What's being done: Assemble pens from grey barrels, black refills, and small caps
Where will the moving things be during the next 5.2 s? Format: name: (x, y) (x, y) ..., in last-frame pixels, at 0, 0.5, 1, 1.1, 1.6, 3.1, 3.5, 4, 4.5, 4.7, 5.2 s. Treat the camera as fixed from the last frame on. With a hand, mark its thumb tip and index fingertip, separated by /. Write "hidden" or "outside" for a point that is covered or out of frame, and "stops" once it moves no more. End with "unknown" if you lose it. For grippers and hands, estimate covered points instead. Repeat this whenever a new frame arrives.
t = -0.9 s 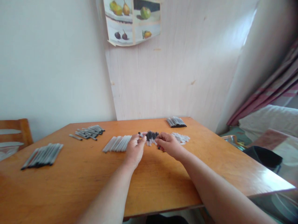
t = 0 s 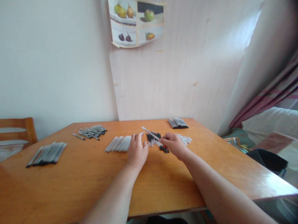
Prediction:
grey pen with black cap: (153, 135) (163, 126) (183, 119) (183, 121) (180, 121) (179, 121) (179, 121) (180, 122) (180, 121) hidden hidden
left hand: (145, 143)/(144, 134) (148, 146)/(150, 145) stops
right hand: (160, 140)/(162, 143) (170, 132)/(171, 136) (187, 123)/(189, 127) (187, 124)/(188, 128) (181, 124)/(183, 126) (179, 124)/(180, 126) (182, 125)/(182, 127) (180, 127)/(180, 129) (179, 126)/(178, 128) (181, 126)/(180, 127) (188, 122)/(186, 122)

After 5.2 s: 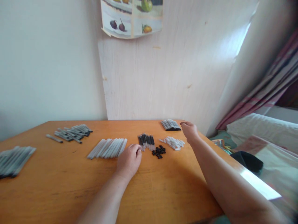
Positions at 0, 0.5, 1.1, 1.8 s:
left hand: (139, 151)/(141, 151) (134, 147)/(135, 146) (122, 151)/(120, 150) (122, 153)/(120, 151)
right hand: (182, 126)/(180, 125) (168, 135)/(166, 133) (164, 139)/(162, 138) (164, 139)/(161, 137)

